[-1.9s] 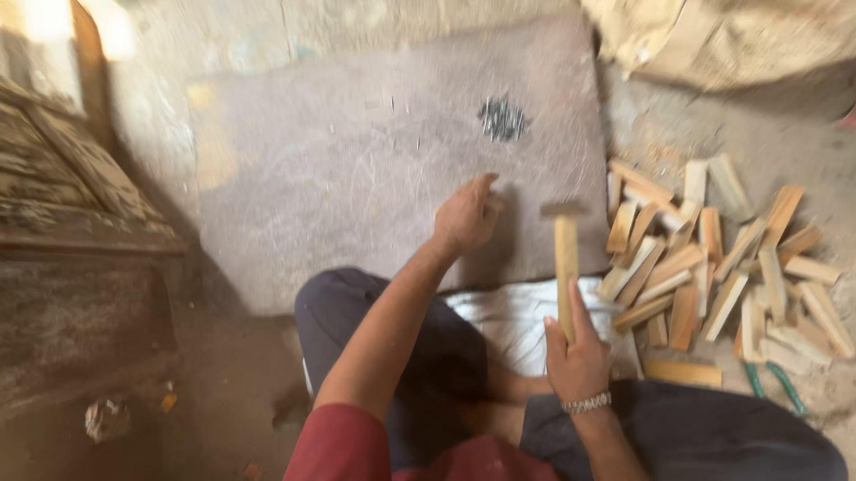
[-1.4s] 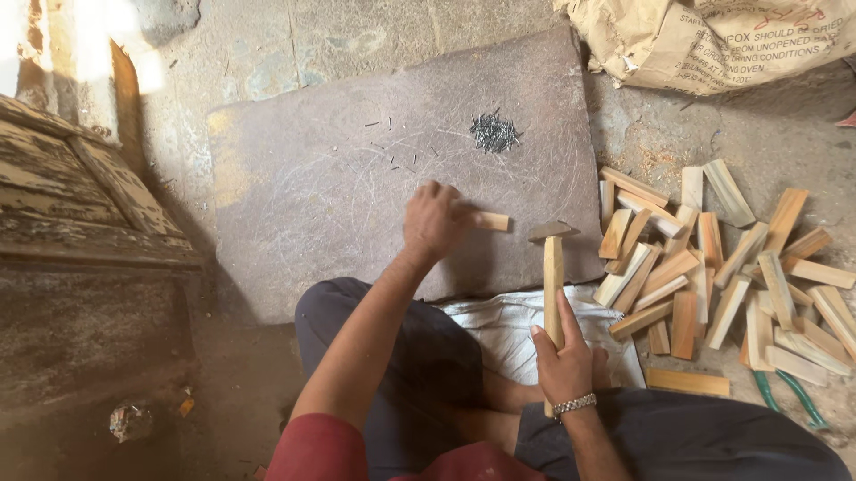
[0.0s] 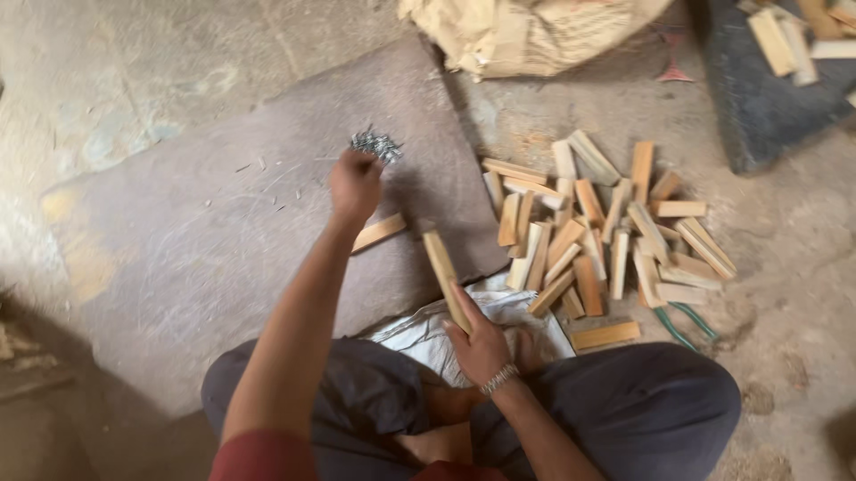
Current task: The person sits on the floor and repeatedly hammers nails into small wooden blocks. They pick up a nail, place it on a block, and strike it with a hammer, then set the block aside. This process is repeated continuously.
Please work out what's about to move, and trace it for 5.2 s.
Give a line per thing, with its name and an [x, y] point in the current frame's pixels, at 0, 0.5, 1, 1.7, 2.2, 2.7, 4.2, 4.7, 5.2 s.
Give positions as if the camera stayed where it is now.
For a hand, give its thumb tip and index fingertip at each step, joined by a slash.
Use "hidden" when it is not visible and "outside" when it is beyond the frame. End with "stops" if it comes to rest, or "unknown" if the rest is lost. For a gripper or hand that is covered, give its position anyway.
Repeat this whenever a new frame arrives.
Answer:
wooden-handled hammer: [445, 274] [469, 302] [470, 298] [469, 294] [437, 264] [451, 261] hidden [467, 291] [468, 310]
pale wooden block: [594, 158] [594, 158] [594, 158] [594, 158] [594, 158] [594, 158] hidden [504, 179] [372, 249]
left hand: [379, 167]/[378, 171] [394, 244]/[400, 237] [398, 217]/[402, 206] [404, 217]/[407, 209] [407, 224]/[375, 188] [399, 230]/[373, 188] [605, 136]/[627, 123] [492, 168]/[512, 163] [348, 238]/[388, 233]
right hand: [448, 329]/[459, 288] [460, 336]/[474, 290] [461, 333]/[476, 288] [459, 329]/[475, 284] [445, 310]/[450, 264] [461, 314]/[465, 273] [463, 337]/[468, 295] stops

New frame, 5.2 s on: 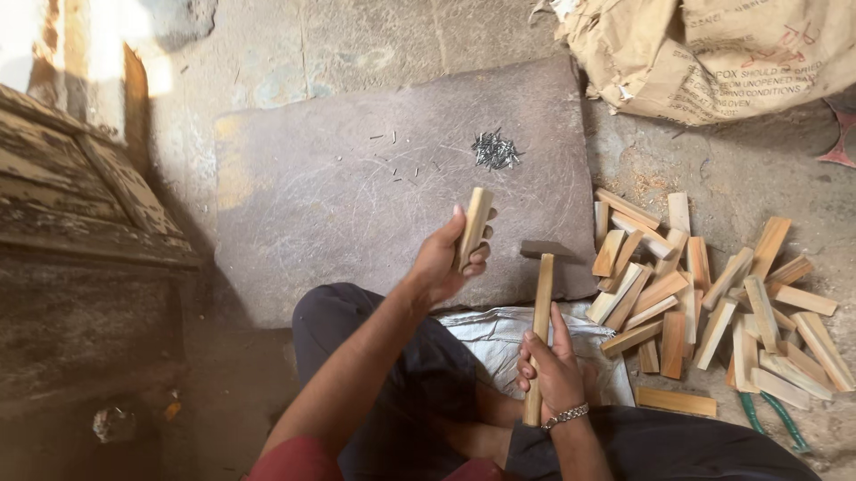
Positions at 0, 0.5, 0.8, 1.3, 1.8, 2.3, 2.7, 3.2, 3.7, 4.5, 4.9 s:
wooden-handled hammer: [542, 318] [548, 313] [546, 308] [541, 307] [524, 273] [543, 303] [543, 301] [517, 245] [517, 245] [550, 318] [562, 310]
pale wooden block: [472, 228] [479, 219] [477, 223] [477, 223] [477, 223] [460, 221] [460, 219] [457, 221] [459, 222] [489, 245] [490, 226]
small metal nail: hidden hidden hidden [485, 138] [457, 232] hidden hidden hidden hidden hidden hidden
left hand: [455, 211]/[491, 219] [473, 221]/[484, 213] [483, 142]/[471, 149] [486, 134]/[483, 142] [472, 230]/[470, 225] [481, 211]/[488, 204] [484, 211]/[488, 203] [489, 219]/[472, 182] [477, 222]/[462, 175] [468, 225]/[450, 224] [493, 223]/[481, 212]
right hand: [528, 336]/[550, 303] [535, 332]/[559, 301] [532, 328]/[557, 300] [528, 329]/[552, 299] [509, 315]/[532, 271] [522, 333]/[554, 294] [525, 329]/[554, 291] [503, 287]/[523, 248] [505, 281]/[521, 251] [532, 348]/[560, 309] [538, 333]/[574, 305]

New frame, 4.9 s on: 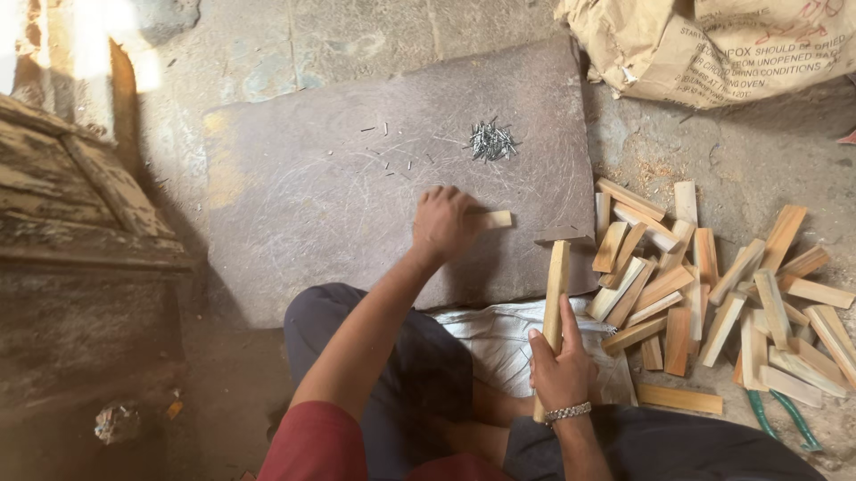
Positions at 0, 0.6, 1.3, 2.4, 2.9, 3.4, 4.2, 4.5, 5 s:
wooden-handled hammer: [554, 307] [546, 301] [534, 307] [533, 281] [516, 241] [525, 275] hidden hidden [509, 328]
pale wooden block: [481, 220] [469, 222] [469, 222] [458, 220] [456, 218] [454, 217] outside outside outside
orange-brown wooden block: [631, 199] [631, 199] [631, 199] [631, 199] [631, 199] [631, 199] [631, 199] [648, 191] [678, 177]
left hand: [483, 218]/[471, 207] [474, 166]/[471, 168] [469, 234]/[484, 223] [487, 212]/[492, 196] [485, 218]/[471, 174] [476, 217]/[474, 177] [797, 137]/[798, 117] [642, 208]/[653, 192] [661, 176]/[680, 170]
right hand: [530, 332]/[567, 302] [523, 326]/[556, 283] [516, 341]/[545, 296] [518, 327]/[542, 284] [509, 295]/[523, 249] [513, 325]/[534, 284] [497, 335]/[516, 302] stops

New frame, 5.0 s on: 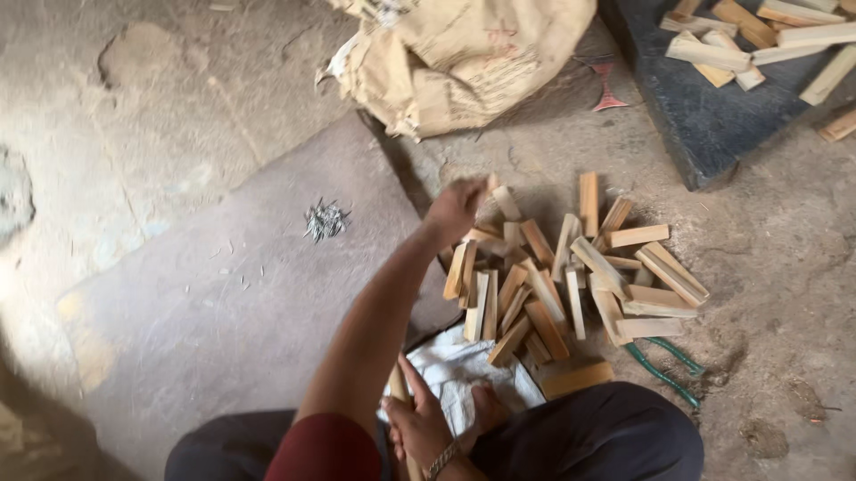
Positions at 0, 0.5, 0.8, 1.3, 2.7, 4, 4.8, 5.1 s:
wooden-handled hammer: [399, 385] [412, 372] [413, 370] [412, 367] [404, 338] [399, 367] [344, 327] [359, 340]
orange-brown wooden block: [481, 195] [362, 287] [325, 323] [330, 318] [341, 309] [314, 317] stops
left hand: [474, 198]/[489, 186] [356, 289]/[366, 272] [330, 336]/[325, 317] [328, 331]/[320, 320] [327, 312]/[328, 309] [335, 300]/[338, 291] [336, 307]/[300, 275] [334, 309]/[309, 276]
right hand: [384, 401]/[398, 354] [399, 403]/[420, 359] [401, 397]/[423, 350] [400, 395]/[421, 347] [400, 384]/[409, 337] [391, 403]/[405, 349] [343, 384]/[340, 349] [370, 391]/[370, 345]

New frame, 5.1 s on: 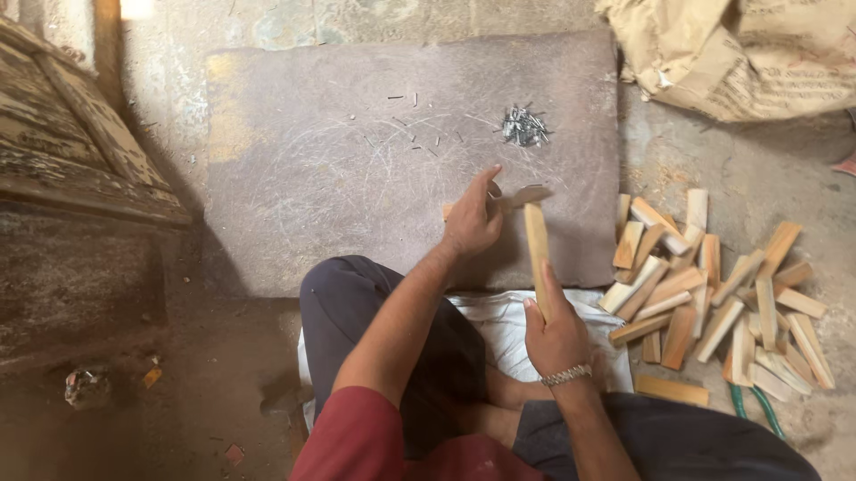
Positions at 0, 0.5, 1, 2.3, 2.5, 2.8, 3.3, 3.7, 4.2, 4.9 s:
wooden-handled hammer: [539, 257] [576, 311] [581, 301] [551, 283] [558, 305] [561, 302] [557, 279] [533, 243] [531, 246] [550, 294]
orange-brown wooden block: [475, 208] [483, 233] [497, 211] [483, 207] [475, 211] [475, 207] [475, 204] [474, 203] [477, 203] [577, 170]
left hand: [495, 214]/[494, 171] [476, 202]/[459, 200] [502, 216]/[500, 206] [488, 216]/[497, 211] [498, 206]/[506, 197] [500, 202]/[506, 194] [507, 203]/[510, 188] [508, 208]/[492, 160] [490, 207]/[487, 158] [584, 180]/[573, 185]
right hand: [528, 305]/[548, 266] [552, 335]/[586, 298] [558, 327]/[590, 295] [535, 319]/[562, 277] [541, 334]/[568, 296] [541, 331]/[569, 293] [542, 321]/[568, 282] [528, 287]/[545, 248] [528, 295]/[545, 257] [531, 330]/[552, 299]

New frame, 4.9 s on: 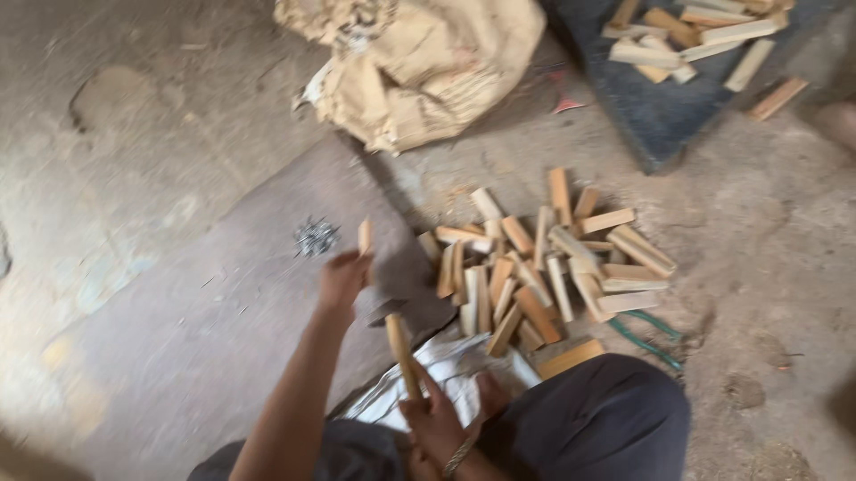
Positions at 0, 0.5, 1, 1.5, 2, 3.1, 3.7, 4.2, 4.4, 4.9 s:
wooden-handled hammer: [404, 358] [415, 396] [401, 394] [408, 375] [408, 373] [361, 362] [399, 387] [401, 380] [385, 379] [334, 347]
white and orange wooden block: [461, 237] [426, 261] [385, 290] [337, 323] [315, 332] [315, 332] [308, 338] [307, 333] [298, 334] [297, 336]
left hand: [374, 250]/[372, 256] [466, 238]/[471, 222] [455, 224]/[464, 221] [323, 333]/[331, 323] [302, 299]/[307, 302] [310, 353]/[309, 343] [315, 319]/[320, 307] [317, 313]/[322, 305] [316, 314]/[318, 306] [322, 321]/[278, 292]
right hand: [402, 402]/[412, 359] [405, 408]/[413, 368] [392, 413]/[400, 368] [396, 406]/[413, 359] [397, 406]/[416, 357] [370, 404]/[372, 354] [395, 427]/[405, 370] [397, 422]/[408, 366] [383, 419]/[389, 364] [350, 390]/[349, 346]

